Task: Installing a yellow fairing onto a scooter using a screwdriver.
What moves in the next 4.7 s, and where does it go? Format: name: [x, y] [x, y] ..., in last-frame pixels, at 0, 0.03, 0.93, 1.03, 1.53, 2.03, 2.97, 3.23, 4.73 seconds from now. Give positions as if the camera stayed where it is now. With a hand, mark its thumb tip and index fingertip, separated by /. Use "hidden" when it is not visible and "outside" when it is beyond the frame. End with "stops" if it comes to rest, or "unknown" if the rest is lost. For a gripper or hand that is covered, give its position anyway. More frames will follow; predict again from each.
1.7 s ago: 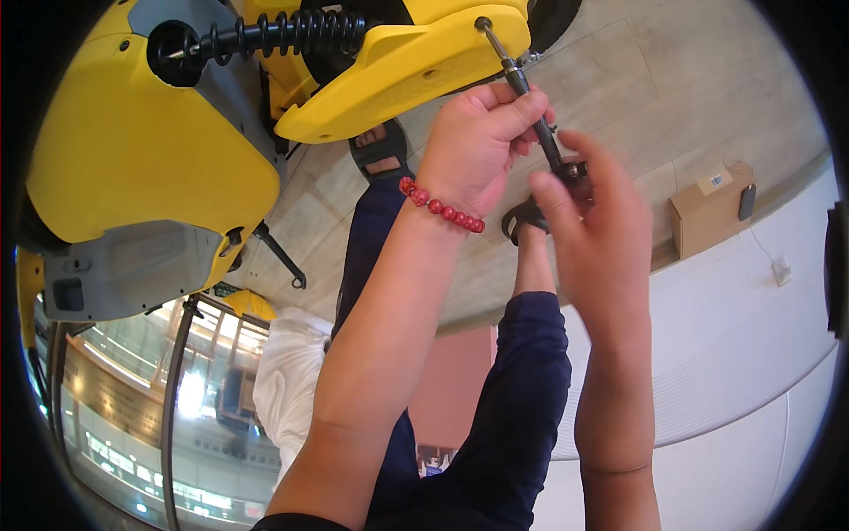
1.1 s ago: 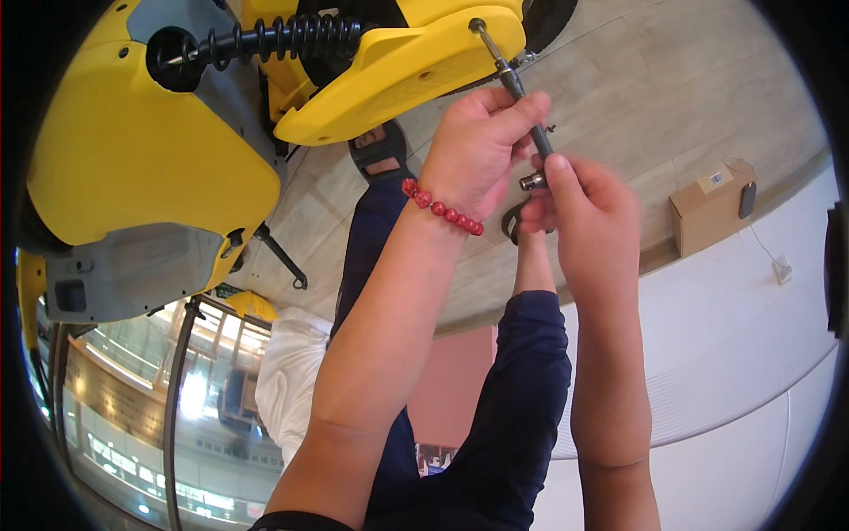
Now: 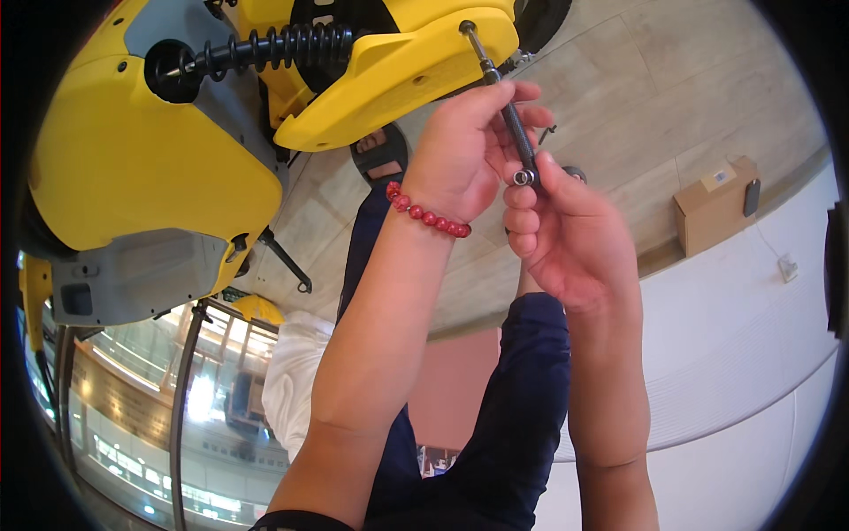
black L-shaped socket screwdriver: [507, 109] [503, 107] [511, 111] [510, 105] [510, 105] [500, 105] [512, 104] [510, 105] [525, 92]
left hand: [510, 92]/[528, 99] [511, 89]/[529, 96] [505, 94]/[525, 100] [513, 92]/[528, 98] [504, 90]/[520, 96] [492, 87]/[519, 99] [497, 98]/[518, 98] [500, 87]/[523, 100] [513, 96]/[539, 96]
right hand: [544, 153]/[510, 172] [546, 151]/[505, 172] [555, 153]/[511, 167] [554, 155]/[513, 168] [552, 154]/[520, 160] [543, 151]/[496, 185] [548, 152]/[550, 150] [548, 151]/[518, 155] [589, 132]/[549, 142]

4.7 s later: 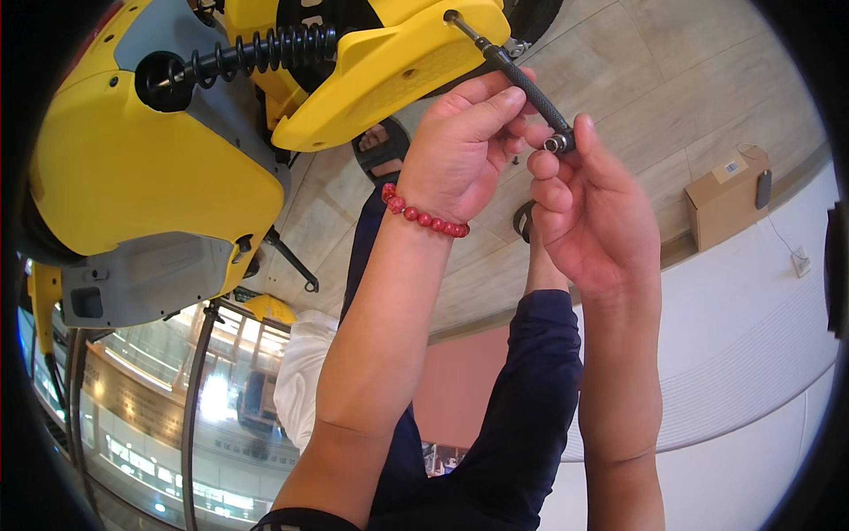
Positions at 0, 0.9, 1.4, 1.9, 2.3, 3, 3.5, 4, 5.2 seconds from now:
black L-shaped socket screwdriver: [519, 80] [495, 93] [494, 86] [494, 88] [485, 91] [493, 90] [491, 88] [488, 86] [501, 78]
left hand: [506, 85]/[534, 83] [486, 79]/[516, 87] [480, 85]/[503, 82] [480, 79]/[506, 82] [478, 75]/[501, 88] [490, 85]/[513, 95] [480, 82]/[507, 81] [469, 78]/[504, 86] [484, 76]/[510, 81]
right hand: [589, 119]/[545, 131] [508, 158]/[526, 148] [526, 138]/[536, 132] [526, 139]/[524, 136] [526, 142]/[514, 140] [527, 137]/[520, 140] [519, 150]/[534, 120] [513, 138]/[481, 156] [558, 119]/[504, 122]

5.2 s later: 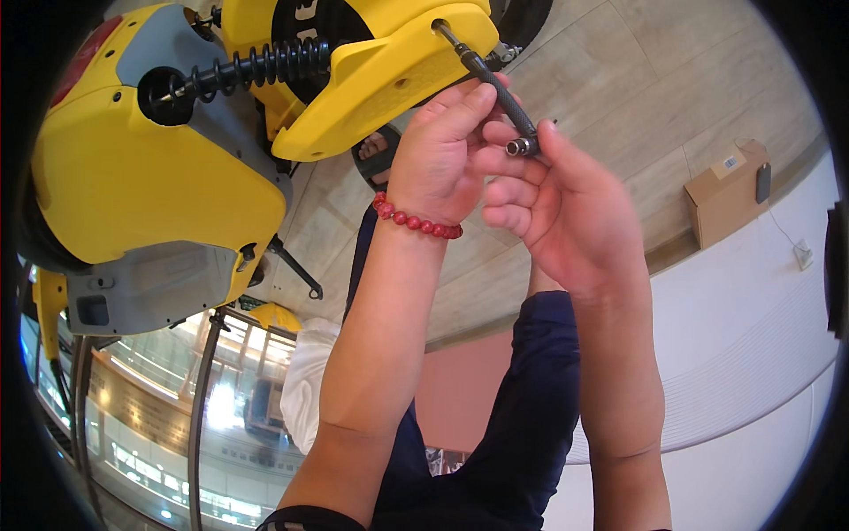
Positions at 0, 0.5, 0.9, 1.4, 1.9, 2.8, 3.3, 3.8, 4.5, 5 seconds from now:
black L-shaped socket screwdriver: [492, 82] [488, 86] [494, 83] [488, 86] [486, 81] [479, 90] [484, 88] [471, 92] [477, 89] [482, 85]
left hand: [475, 80]/[502, 85] [468, 74]/[501, 83] [482, 73]/[507, 81] [477, 78]/[506, 79] [463, 80]/[495, 78] [464, 76]/[500, 78] [474, 82]/[502, 77] [459, 74]/[500, 72] [442, 73]/[480, 65] [454, 69]/[493, 74]
right hand: [549, 119]/[496, 125] [544, 121]/[498, 131] [544, 125]/[496, 151] [526, 122]/[508, 132] [512, 127]/[490, 131] [512, 141]/[515, 141] [527, 120]/[484, 133] [514, 123]/[482, 131] [481, 143]/[498, 137] [486, 135]/[503, 136]

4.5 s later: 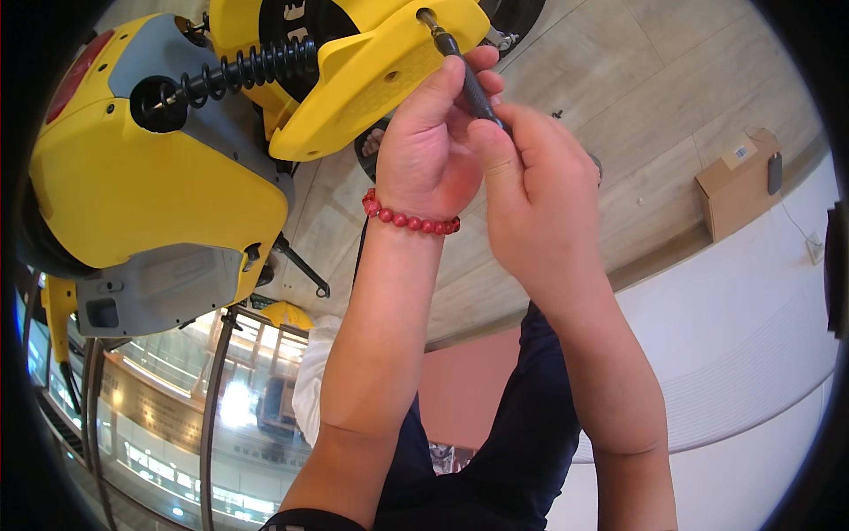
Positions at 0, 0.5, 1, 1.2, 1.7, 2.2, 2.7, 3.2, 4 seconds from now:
black L-shaped socket screwdriver: [467, 76] [472, 72] [570, 218] [550, 268] [486, 235] [474, 144] [490, 114] [511, 122] [506, 117]
black screw: [557, 114] [557, 114] [557, 114] [557, 114] [557, 114] [562, 116] [549, 133] [546, 152] hidden
left hand: [431, 62]/[472, 52] [442, 57]/[484, 59] [569, 244]/[579, 242] [531, 285]/[534, 279] [466, 250]/[469, 241] [467, 164]/[469, 161] [493, 131]/[494, 100] [533, 128]/[533, 118] [527, 151]/[521, 140]
right hand: [471, 132]/[491, 125] [477, 123]/[497, 124] [536, 268]/[541, 250] [536, 293]/[533, 272] [559, 198]/[565, 192] [560, 110]/[562, 97] [550, 120]/[544, 109] [541, 135]/[535, 122] [515, 158]/[510, 146]

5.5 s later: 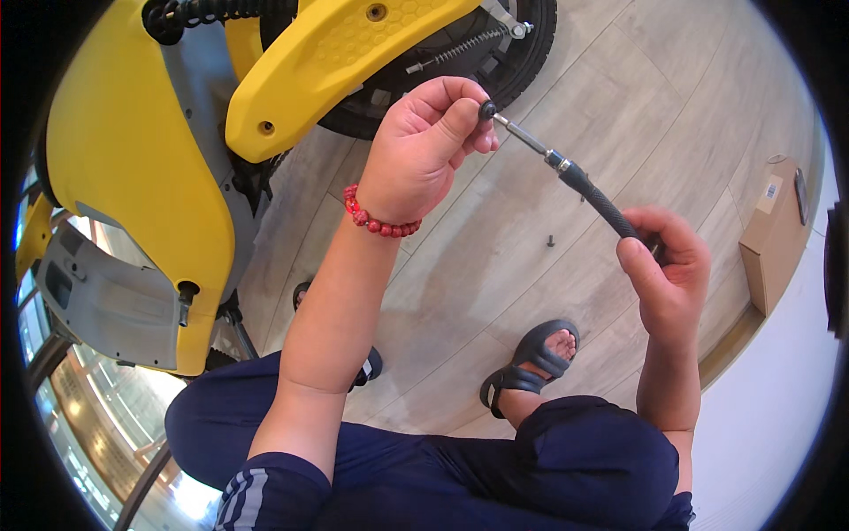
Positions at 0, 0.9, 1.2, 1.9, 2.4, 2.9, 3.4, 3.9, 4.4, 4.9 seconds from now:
black L-shaped socket screwdriver: [584, 186] [567, 177] [552, 131] [563, 138] [567, 135] [511, 68] [465, 33] [476, 28] [466, 13] [468, 37]
black screw: [486, 110] [481, 115] [457, 60] [453, 65] [462, 62] [410, 8] [394, 15] [392, 14] [380, 15] [380, 15]
left hand: [461, 102]/[486, 100] [467, 104]/[480, 102] [420, 55]/[458, 44] [411, 62]/[457, 56] [426, 54]/[465, 54] [408, 19]/[423, 6] [402, 25]/[410, 9] [411, 20]/[422, 3] [421, 14]/outside [418, 19]/[435, 13]
right hand: [619, 241]/[620, 220] [614, 223]/[597, 214] [593, 194]/[578, 185] [601, 204]/[598, 194] [603, 200]/[597, 192] [551, 124]/[561, 120] [518, 70]/[564, 81] [494, 50]/[546, 62] [483, 5]/[504, 61] [490, 76]/[490, 33]

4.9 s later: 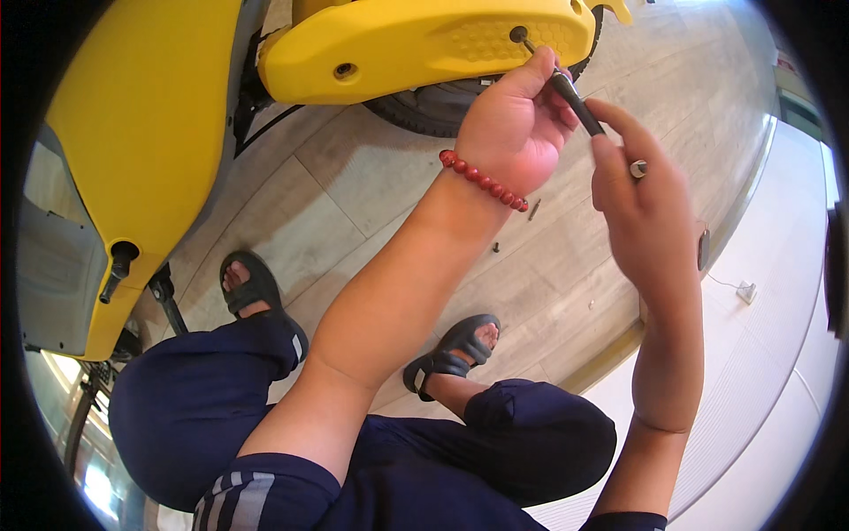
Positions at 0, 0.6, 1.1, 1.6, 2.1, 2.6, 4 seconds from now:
black L-shaped socket screwdriver: [576, 102] [590, 93] [585, 100] [584, 104] [588, 102] stops
left hand: [535, 55]/[549, 58] [547, 49]/[565, 58] [542, 57]/[558, 63] [564, 54]/[579, 68] [555, 62]/[577, 71] [573, 63]/[592, 71] [576, 63]/[586, 84]
right hand: [593, 150]/[594, 111] [610, 138]/[609, 142] [612, 164]/[619, 131] [618, 161]/[622, 150] [634, 167]/[640, 145] [621, 164]/[625, 176] [633, 157]/[649, 128]

